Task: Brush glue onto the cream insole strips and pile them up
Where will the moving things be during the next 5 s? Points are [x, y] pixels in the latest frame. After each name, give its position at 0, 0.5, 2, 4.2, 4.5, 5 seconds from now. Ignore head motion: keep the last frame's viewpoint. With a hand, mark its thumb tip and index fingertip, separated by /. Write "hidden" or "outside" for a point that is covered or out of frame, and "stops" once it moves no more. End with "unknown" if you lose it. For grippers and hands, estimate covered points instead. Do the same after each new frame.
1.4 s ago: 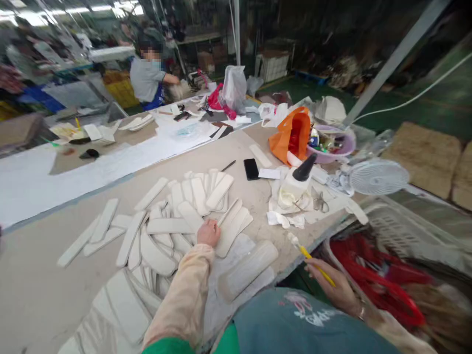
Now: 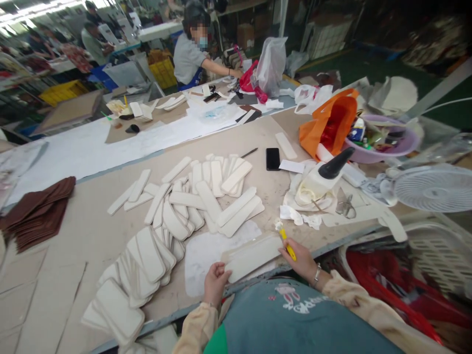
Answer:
yellow glue brush: [286, 242] [281, 239] [286, 238] hidden [286, 253] [288, 257]
narrow cream strip: [252, 260] [252, 254] [251, 254] [236, 253] [238, 251] [240, 255]
wide cream insole piece: [249, 253] [249, 253] [251, 256] [238, 262] [240, 260] [242, 265]
left hand: [231, 270]/[224, 266] [228, 263]/[222, 261] [229, 261]/[224, 258] [206, 222]/[203, 212] [207, 223]/[204, 215] [206, 226]/[206, 218]
right hand: [283, 250]/[285, 251] [279, 247]/[279, 248] [280, 245]/[281, 241] unknown

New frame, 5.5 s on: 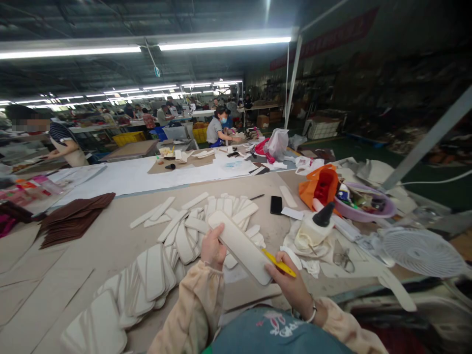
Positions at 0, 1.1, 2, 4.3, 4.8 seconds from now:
yellow glue brush: [277, 263] [277, 263] [276, 260] hidden [237, 259]
narrow cream strip: [240, 247] [241, 246] [240, 252] [91, 340] [103, 321]
wide cream insole piece: [241, 249] [242, 247] [241, 254] [92, 342] [103, 324]
left hand: [224, 225]/[221, 222] [224, 223]/[222, 220] [224, 230]/[226, 225] [94, 328]/[85, 320] [87, 312]/[84, 314]

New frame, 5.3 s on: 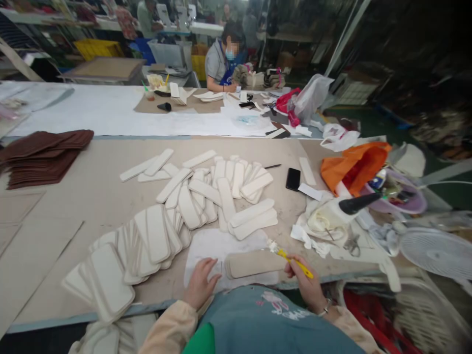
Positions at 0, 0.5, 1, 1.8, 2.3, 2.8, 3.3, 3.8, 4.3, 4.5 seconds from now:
yellow glue brush: [291, 261] [291, 254] [261, 268] [295, 265] [257, 271] [253, 272] [255, 268] [300, 261] [266, 273] [274, 269]
left hand: [216, 274]/[216, 260] [239, 281]/[238, 255] [240, 279]/[238, 255] [240, 277]/[237, 255] stops
right hand: [293, 263]/[289, 258] [293, 254]/[287, 254] [264, 271]/[258, 272] [292, 268]/[287, 264] [258, 271]/[252, 272] [256, 274]/[251, 276] [258, 270]/[252, 270] [299, 260]/[294, 259] [266, 278]/[260, 276] [276, 270]/[269, 270]

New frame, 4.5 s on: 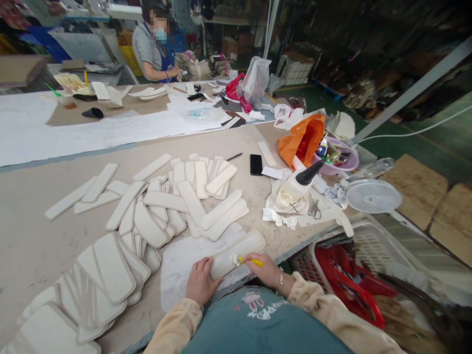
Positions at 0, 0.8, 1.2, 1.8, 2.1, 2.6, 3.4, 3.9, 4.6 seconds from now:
yellow glue brush: [249, 261] [259, 247] [238, 264] [260, 257] [238, 268] [250, 258] [268, 253] [297, 250] [298, 251]
left hand: [218, 279]/[214, 259] [218, 278]/[214, 259] [218, 278]/[214, 259] [218, 278]/[214, 259] [220, 282]/[213, 259] [218, 280]/[213, 259] [217, 280]/[212, 259] [212, 258]/[208, 249] [221, 237]/[219, 226]
right hand: [250, 261]/[245, 263] [258, 254]/[255, 253] [239, 272]/[236, 270] [260, 261]/[254, 259] [240, 271]/[234, 272] [248, 261]/[243, 262] [268, 254]/[262, 254] [295, 254]/[289, 249] [297, 257]/[291, 251]

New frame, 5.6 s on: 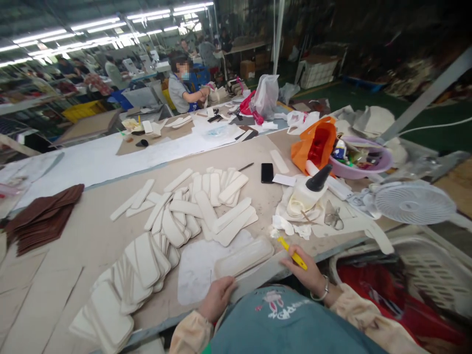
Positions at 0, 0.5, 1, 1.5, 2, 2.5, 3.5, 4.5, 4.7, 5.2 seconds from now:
yellow glue brush: [291, 252] [271, 241] [267, 237] [267, 236] [267, 236] [267, 236] [257, 246] [282, 237] [278, 229] [283, 220]
wide cream insole piece: [244, 258] [244, 258] [244, 258] [244, 258] [244, 258] [244, 258] [241, 259] [253, 256] [256, 252] [261, 247]
narrow cream strip: [258, 274] [243, 261] [243, 257] [242, 258] [242, 257] [242, 258] [240, 258] [254, 255] [257, 251] [261, 245]
left hand: [237, 284]/[235, 294] [222, 277]/[218, 275] [220, 272]/[216, 268] [220, 272]/[216, 268] [220, 272]/[217, 269] [220, 273]/[217, 270] [219, 270]/[217, 270] [242, 248]/[236, 240] [245, 230]/[239, 223] [245, 223]/[240, 207]
right hand: [284, 260]/[292, 258] [268, 250]/[272, 249] [266, 246]/[266, 244] [266, 245]/[265, 244] [266, 245]/[265, 244] [266, 246]/[264, 243] [264, 263]/[261, 261] [278, 251]/[285, 245] [270, 244]/[281, 238] [275, 231]/[287, 230]

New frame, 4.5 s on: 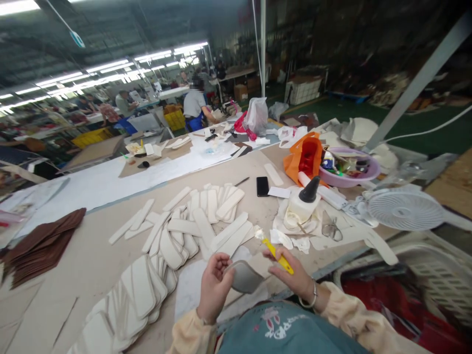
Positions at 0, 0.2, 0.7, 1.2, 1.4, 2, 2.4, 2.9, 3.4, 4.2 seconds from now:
yellow glue brush: [275, 253] [266, 245] [267, 237] [265, 241] [260, 245] [257, 260] [256, 267] [257, 270] [251, 273] [243, 281]
wide cream insole piece: [247, 275] [247, 269] [250, 262] [248, 266] [239, 258] [225, 252] [223, 253] [219, 252] [210, 258] [209, 275]
narrow cream strip: [247, 274] [248, 271] [251, 268] [248, 274] [238, 265] [222, 258] [220, 260] [215, 259] [205, 265] [198, 287]
left hand: [234, 267]/[229, 259] [234, 249]/[230, 241] [232, 242]/[229, 225] [229, 247]/[231, 232] [212, 237]/[214, 231] [205, 239]/[205, 231] [202, 241]/[204, 233] [197, 242]/[199, 234] [190, 248]/[191, 243] [151, 271]/[160, 265]
right hand: [271, 269]/[278, 262] [260, 262]/[270, 255] [259, 249]/[271, 247] [256, 252]/[268, 251] [251, 261]/[265, 255] [247, 277]/[263, 265] [247, 286]/[262, 270] [248, 285]/[262, 272] [244, 292]/[259, 278] [238, 296]/[250, 283]

